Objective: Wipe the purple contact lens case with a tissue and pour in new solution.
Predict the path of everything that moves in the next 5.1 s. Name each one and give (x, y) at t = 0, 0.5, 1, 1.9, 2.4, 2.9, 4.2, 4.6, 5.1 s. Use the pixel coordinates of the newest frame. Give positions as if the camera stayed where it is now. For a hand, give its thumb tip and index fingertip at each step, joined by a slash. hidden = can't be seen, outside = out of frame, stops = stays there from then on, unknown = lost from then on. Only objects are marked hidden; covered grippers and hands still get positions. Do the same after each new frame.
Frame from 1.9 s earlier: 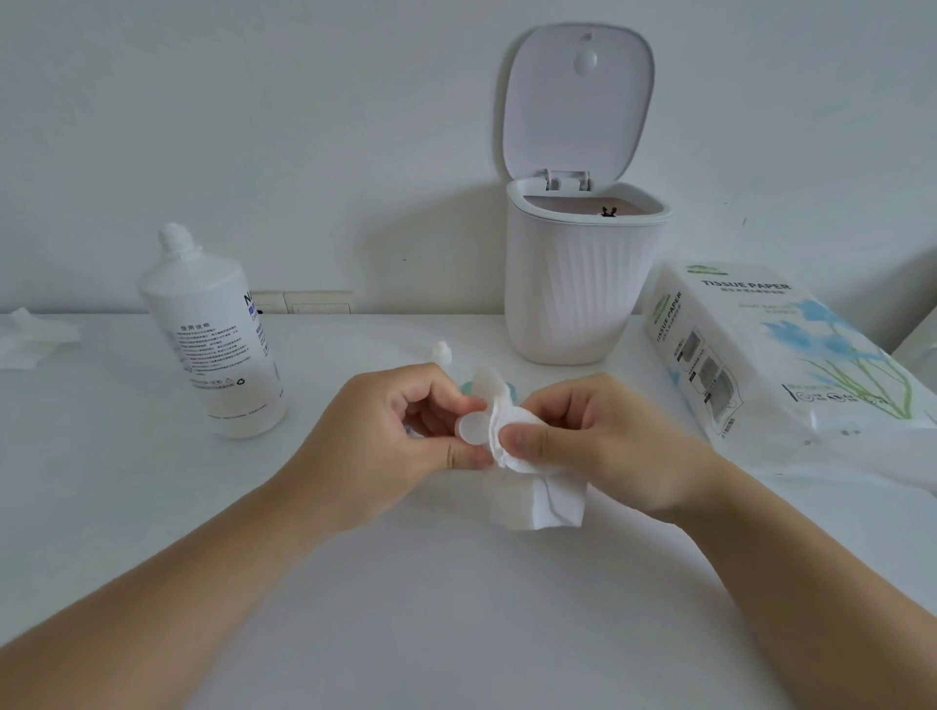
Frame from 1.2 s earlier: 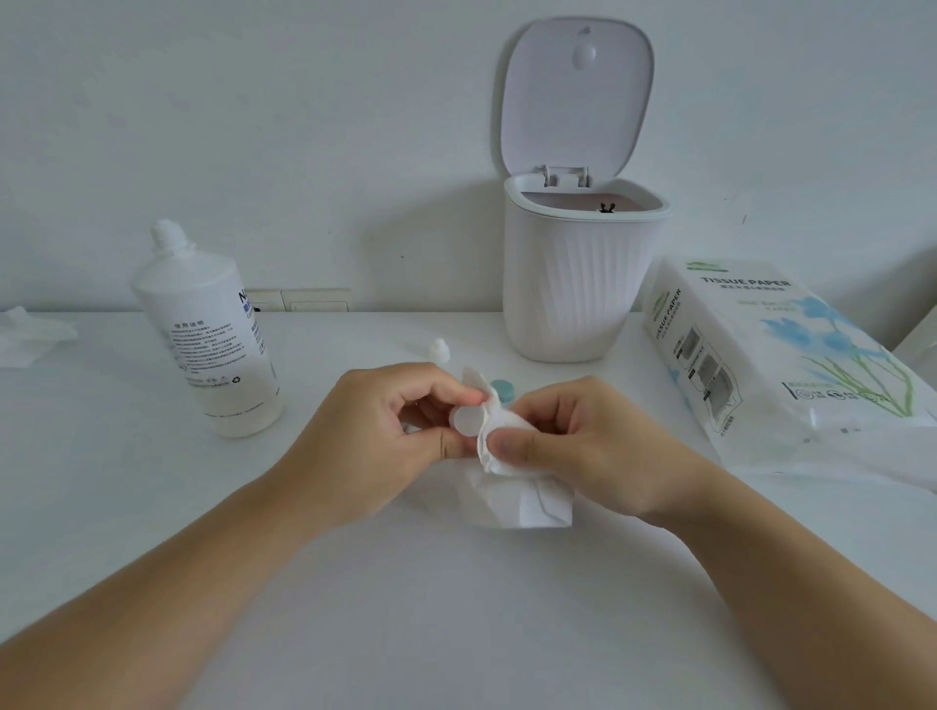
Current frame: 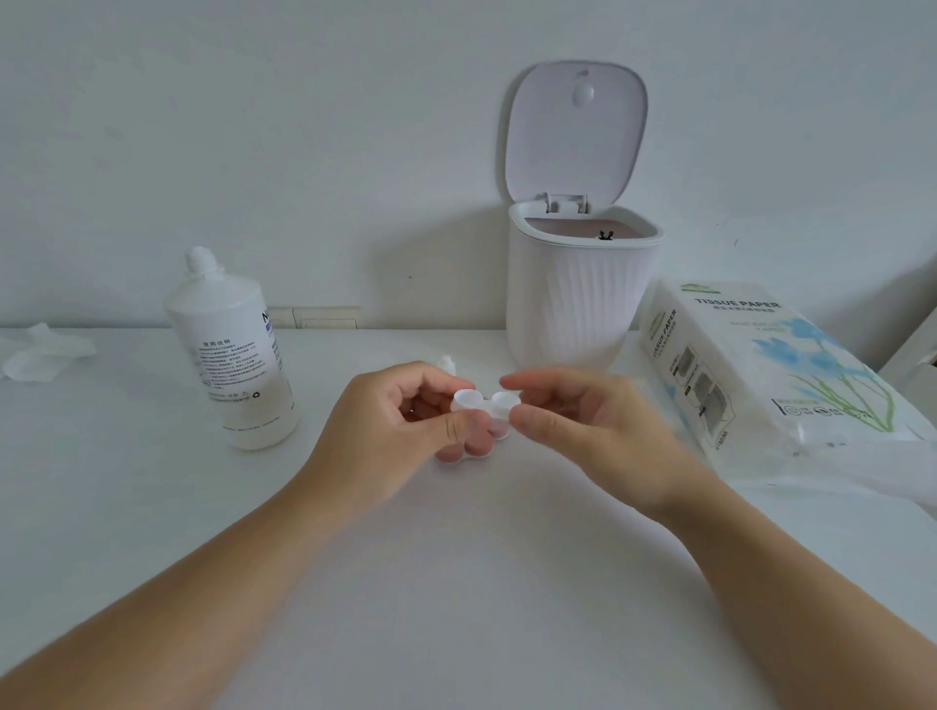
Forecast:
white contact lens case base: (486, 404) (500, 420) (495, 405) (501, 405) (499, 409) (490, 424) (488, 433) stops
white tissue: (620, 382) (640, 398) stops
white lens solution bottle: (233, 356) (233, 356) (233, 356) (361, 343) (375, 359) (384, 370) stops
left hand: (494, 414)/(478, 398) (464, 421)/(451, 397) (208, 371)/(143, 320) (372, 394)/(356, 306) (360, 397)/(366, 320) (360, 389)/(375, 327) (354, 376)/(377, 331) stops
right hand: (504, 415)/(499, 391) (507, 437)/(503, 415) (497, 423)/(508, 409) (510, 423)/(506, 396) (510, 424)/(504, 402) (496, 447)/(497, 429) stops

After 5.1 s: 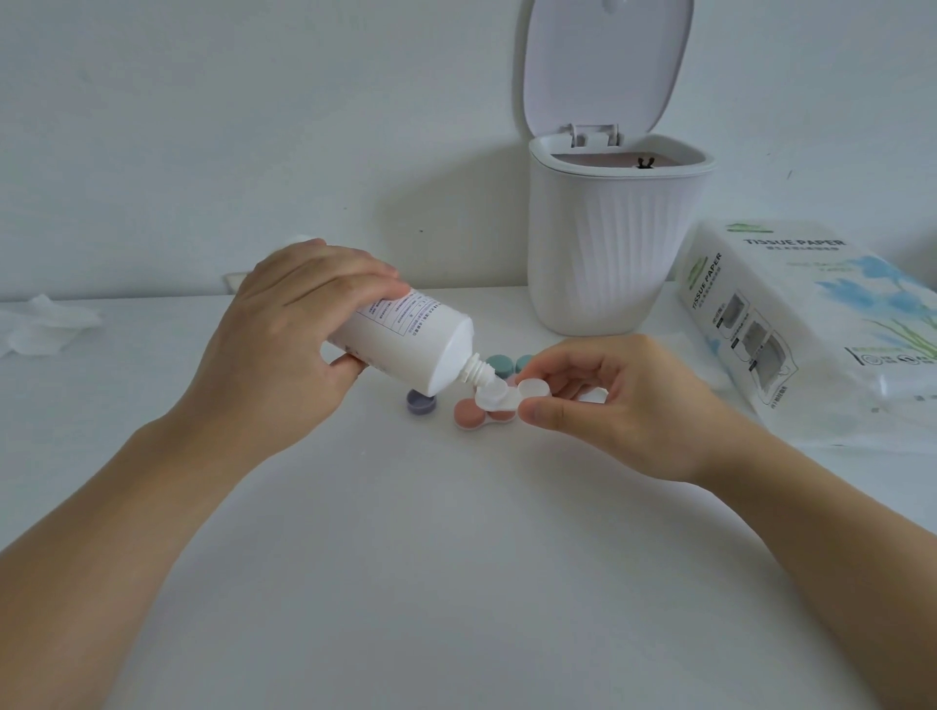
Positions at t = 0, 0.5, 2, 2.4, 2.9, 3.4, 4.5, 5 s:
white contact lens case base: (512, 394) (512, 394) (510, 420) (508, 451) (498, 451) (472, 453) (496, 424) (513, 399)
white lens solution bottle: (392, 326) (393, 328) (370, 319) (371, 319) (374, 317) (380, 322) (371, 333) (383, 353)
left hand: (363, 333)/(386, 285) (364, 336)/(388, 286) (371, 372)/(361, 275) (377, 375)/(365, 278) (376, 374)/(364, 276) (378, 380)/(372, 278) (376, 388)/(369, 285) (367, 398)/(376, 305)
right hand: (525, 407)/(516, 395) (522, 407)/(515, 394) (526, 428)/(505, 401) (526, 457)/(507, 430) (514, 442)/(536, 442) (461, 503)/(480, 440) (502, 444)/(495, 426) (522, 411)/(515, 393)

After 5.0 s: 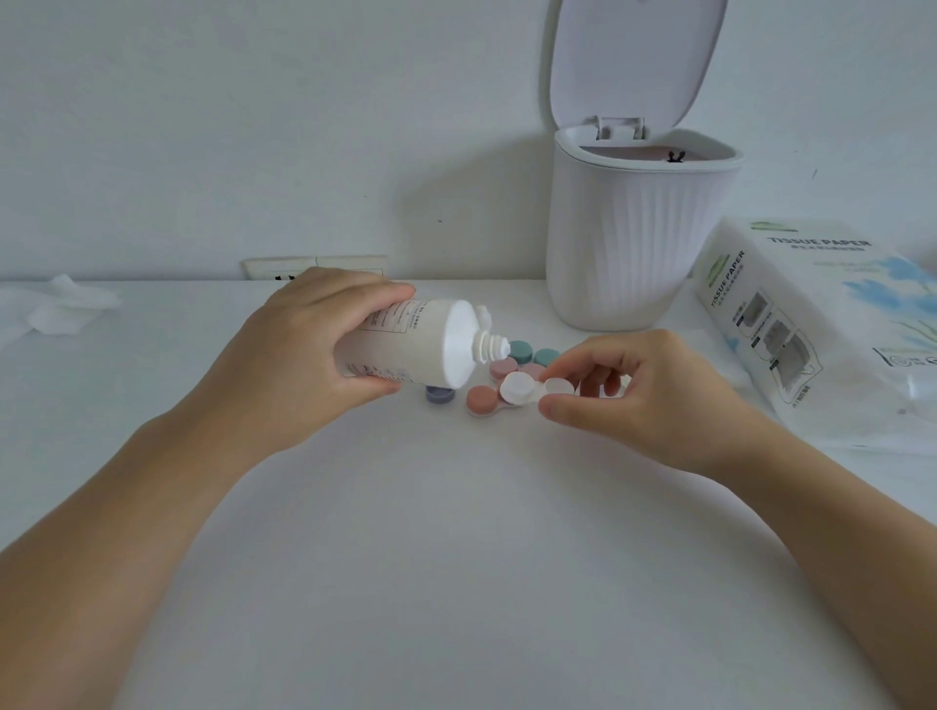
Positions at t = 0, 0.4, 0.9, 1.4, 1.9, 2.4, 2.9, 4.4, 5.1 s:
white lens solution bottle: (404, 341) (410, 340) (412, 340) (411, 338) (411, 339) (396, 321) (360, 289) (414, 323) (414, 321)
left hand: (387, 386)/(400, 293) (390, 358)/(406, 292) (397, 352)/(411, 295) (396, 351)/(413, 295) (399, 355)/(415, 298) (391, 373)/(396, 280) (383, 320)/(347, 249) (391, 331)/(424, 286) (398, 350)/(413, 277)

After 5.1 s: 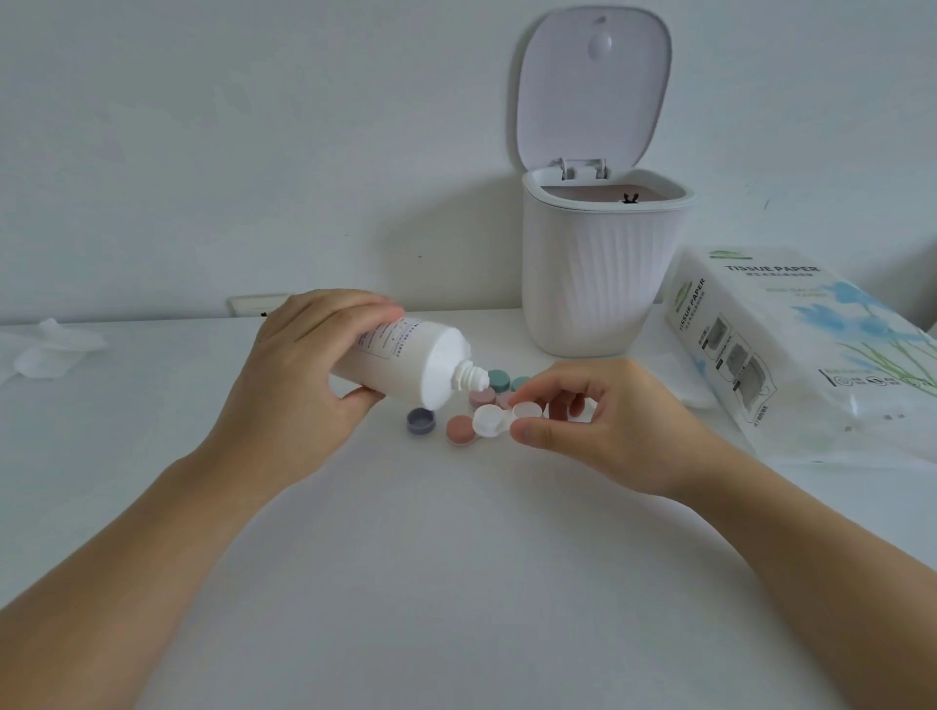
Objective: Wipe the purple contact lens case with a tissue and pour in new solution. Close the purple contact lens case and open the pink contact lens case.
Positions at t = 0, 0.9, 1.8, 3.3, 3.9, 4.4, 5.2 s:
white contact lens case base: (508, 419) (510, 400) (503, 409) (482, 415) (485, 416) stops
white lens solution bottle: (392, 356) (345, 321) (340, 302) stops
purple lens case cap: hidden hidden (575, 403) (547, 368) (505, 408) (513, 406) (515, 409)
left hand: (379, 384)/(391, 314) (368, 347)/(332, 289) (501, 432)/(494, 396) (471, 440)/(473, 414) (479, 437)/(481, 405) (485, 428)/(489, 393) (483, 422)/(488, 389)
right hand: (512, 429)/(504, 411) (515, 410)/(508, 380) (508, 427)/(503, 402) (546, 378)/(561, 360) (505, 426)/(497, 385) (504, 433)/(507, 400) (511, 436)/(516, 408)

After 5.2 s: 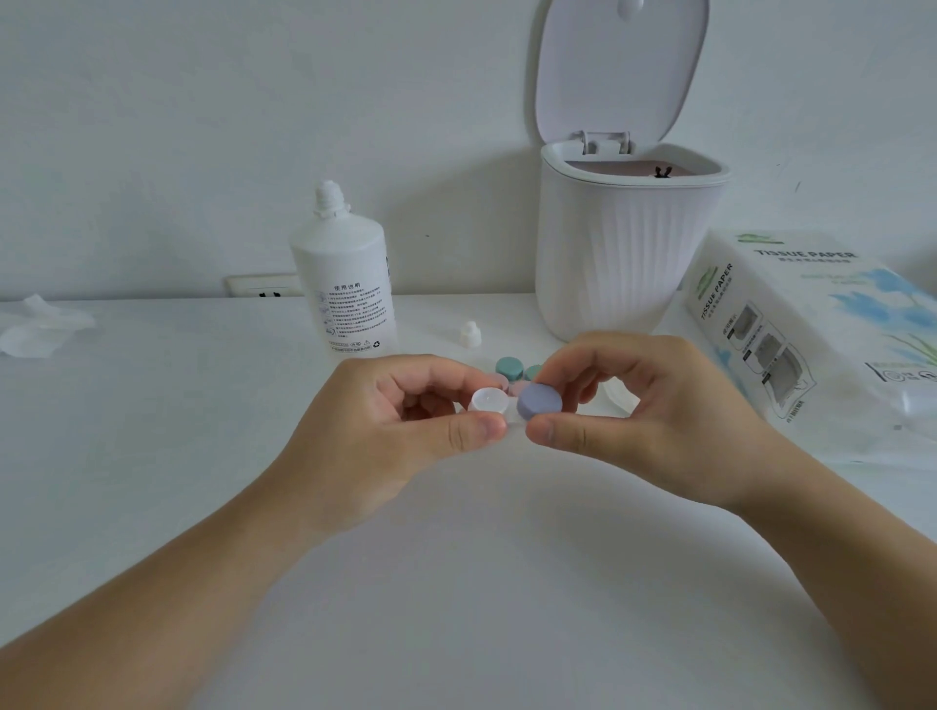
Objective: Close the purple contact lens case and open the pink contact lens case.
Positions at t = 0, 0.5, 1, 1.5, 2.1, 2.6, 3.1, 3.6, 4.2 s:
right hand: (533, 430)/(537, 399) (531, 415)/(521, 389) (522, 437)/(525, 381) (519, 435)/(512, 374) (526, 415)/(516, 381) (511, 435)/(520, 383) (529, 406)/(512, 368) (522, 407)/(514, 394) (522, 408)/(513, 384)

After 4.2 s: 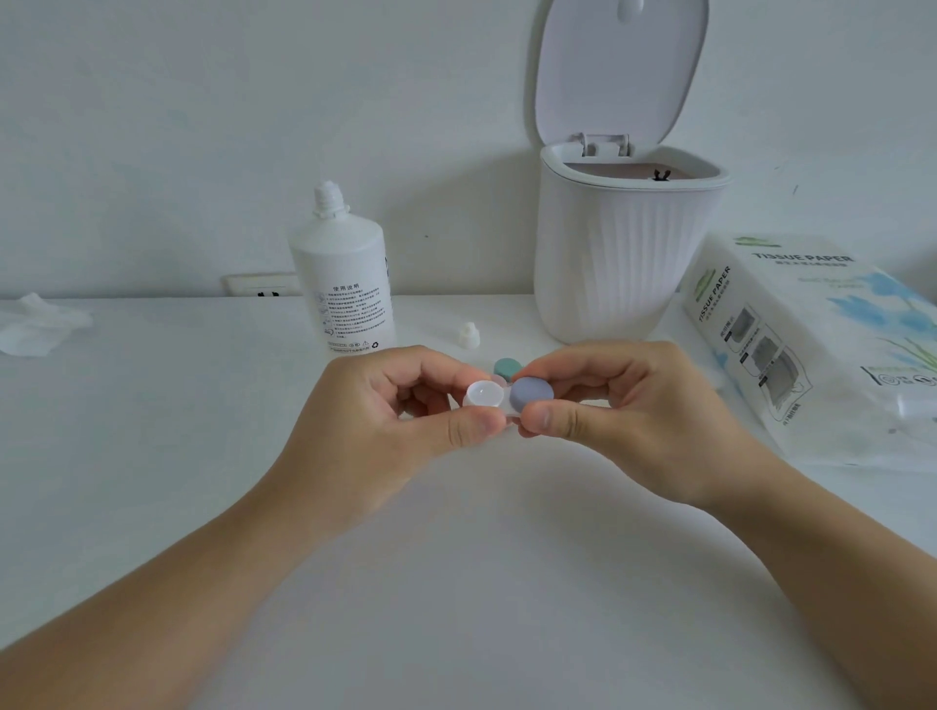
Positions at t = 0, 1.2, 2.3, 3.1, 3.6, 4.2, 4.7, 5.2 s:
purple lens case cap: hidden (456, 369) (489, 402) (484, 397) (482, 397) (489, 393) (481, 399) (481, 409)
left hand: (503, 419)/(496, 389) (478, 377)/(455, 358) (509, 435)/(515, 387) (494, 416)/(478, 385) (499, 417)/(479, 391) (482, 411)/(506, 352) (497, 416)/(481, 391) (498, 432)/(484, 407)
right hand: (520, 410)/(511, 386) (533, 409)/(520, 380) (521, 412)/(511, 389) (516, 416)/(510, 392) (517, 414)/(509, 391) (524, 403)/(512, 384) (515, 413)/(507, 391) (510, 437)/(504, 406)

